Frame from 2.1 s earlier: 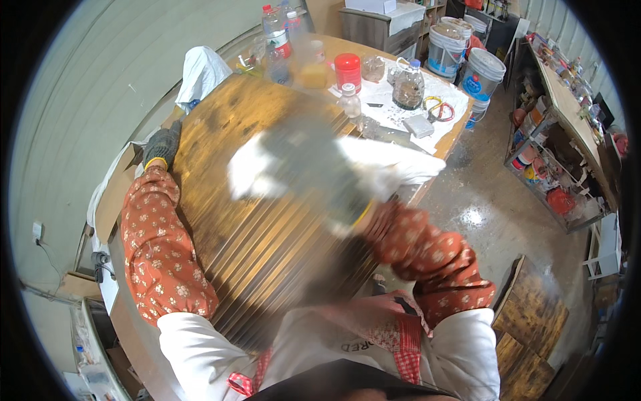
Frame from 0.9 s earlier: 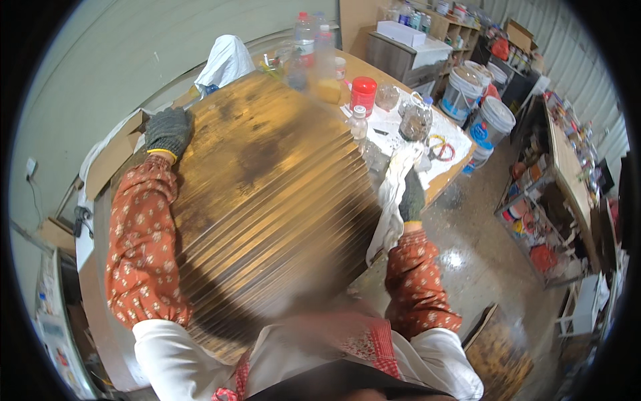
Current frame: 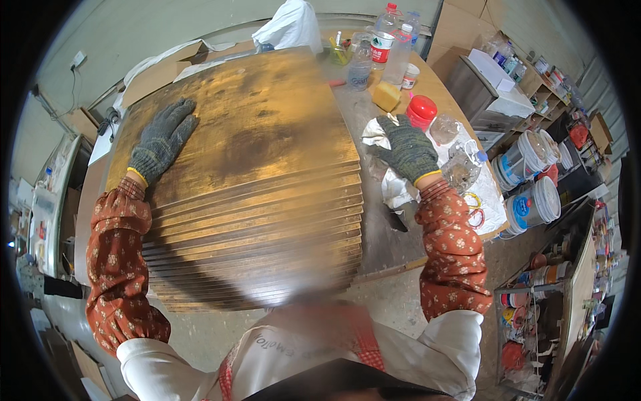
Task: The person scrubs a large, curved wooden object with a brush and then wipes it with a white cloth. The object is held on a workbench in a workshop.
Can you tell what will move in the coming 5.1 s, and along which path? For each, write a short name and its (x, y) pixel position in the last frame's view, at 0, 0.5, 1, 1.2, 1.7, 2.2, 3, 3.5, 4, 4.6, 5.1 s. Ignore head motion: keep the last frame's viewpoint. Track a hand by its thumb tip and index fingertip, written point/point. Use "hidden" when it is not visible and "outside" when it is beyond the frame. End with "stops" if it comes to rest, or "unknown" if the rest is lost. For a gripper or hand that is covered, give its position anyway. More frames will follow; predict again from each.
white cloth: (391, 165) (427, 204) (415, 174) (402, 171) (273, 169) (169, 190) (166, 202) (218, 200) (200, 212) (161, 211) (137, 230)
small clear plastic bottle with white cap: (411, 149) (439, 146) (399, 148) (385, 161) hidden hidden hidden hidden hidden hidden hidden
left hand: (188, 125)/(188, 107) (188, 127)/(196, 112) (191, 121)/(189, 107) (197, 122)/(194, 107) (130, 134)/(126, 146) (148, 140)/(151, 135) (150, 141)/(146, 138) (153, 136)/(147, 139) (156, 137)/(151, 133) (150, 132)/(151, 137) (141, 139)/(146, 117)
right hand: (376, 149)/(382, 121) (445, 187)/(458, 178) (420, 139)/(426, 123) (393, 143)/(395, 121) (290, 189)/(258, 142) (135, 255)/(105, 230) (170, 245)/(135, 225) (201, 237)/(175, 226) (194, 252)/(163, 242) (153, 249)/(138, 242) (143, 232)/(125, 217)

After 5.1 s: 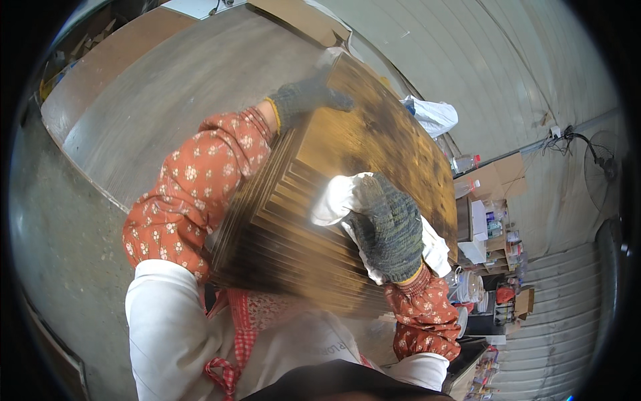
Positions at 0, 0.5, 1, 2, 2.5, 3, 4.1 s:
white cloth: (353, 209) (341, 205) (323, 199) (389, 224) (431, 281) (436, 302) (419, 262)
small clear plastic bottle with white cap: hidden hidden hidden hidden (442, 249) (442, 249) (461, 250)
left hand: (351, 102)/(341, 74) (353, 115)/(348, 88) (359, 121)/(364, 112) (333, 132)/(343, 117) (297, 97)/(312, 92) (379, 142)/(387, 125) (390, 160)/(387, 137)
right hand: (348, 211)/(351, 183) (334, 196)/(332, 182) (324, 208)/(314, 157) (315, 199)/(315, 170) (444, 268)/(454, 261) (460, 291)/(464, 287) (439, 259)/(443, 254)

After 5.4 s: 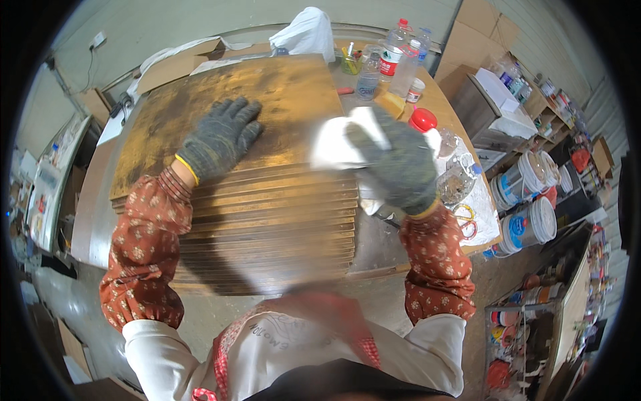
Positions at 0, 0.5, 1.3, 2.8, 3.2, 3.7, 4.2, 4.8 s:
white cloth: (351, 148) (334, 163) (336, 161) (321, 159) (322, 151) (321, 152) (396, 155) (331, 164)
left hand: (249, 138)/(254, 122) (250, 133)/(250, 109) (246, 140)/(267, 123) (242, 63)/(247, 54) (227, 61)/(237, 53) (229, 60)/(232, 58) (238, 60)/(239, 60) (249, 57)/(244, 54)
right hand: (351, 162)/(347, 126) (343, 163)/(315, 141) (338, 157)/(315, 130) (333, 157)/(321, 137) (321, 156)/(317, 129) (323, 161)/(319, 133) (401, 167)/(401, 146) (340, 155)/(327, 142)

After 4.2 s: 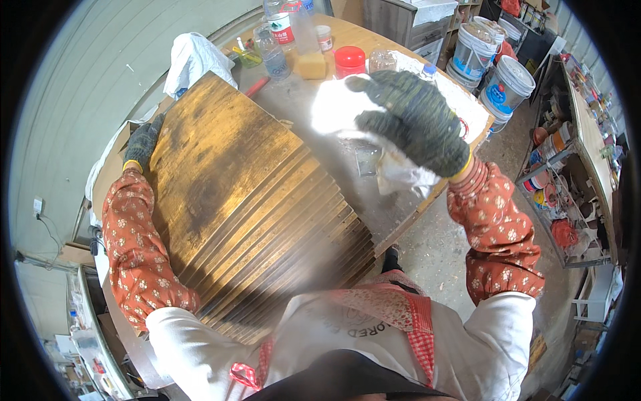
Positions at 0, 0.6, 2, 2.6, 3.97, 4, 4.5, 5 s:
white cloth: (353, 118) (298, 170) (308, 164) (316, 180) (337, 162) (344, 160) (331, 164) (340, 156)
left hand: (155, 130)/(155, 129) (160, 121)/(156, 121) (152, 134)/(160, 117) (154, 132)/(157, 120) (166, 118)/(166, 111) (167, 116)/(165, 111) (166, 116)/(163, 118) (241, 156)/(226, 120)
right hand: (365, 127)/(350, 107) (300, 156)/(280, 153) (261, 244)/(227, 220) (273, 233)/(244, 218) (336, 123)/(344, 109) (348, 116)/(356, 107) (338, 137)/(335, 127) (348, 124)/(321, 106)

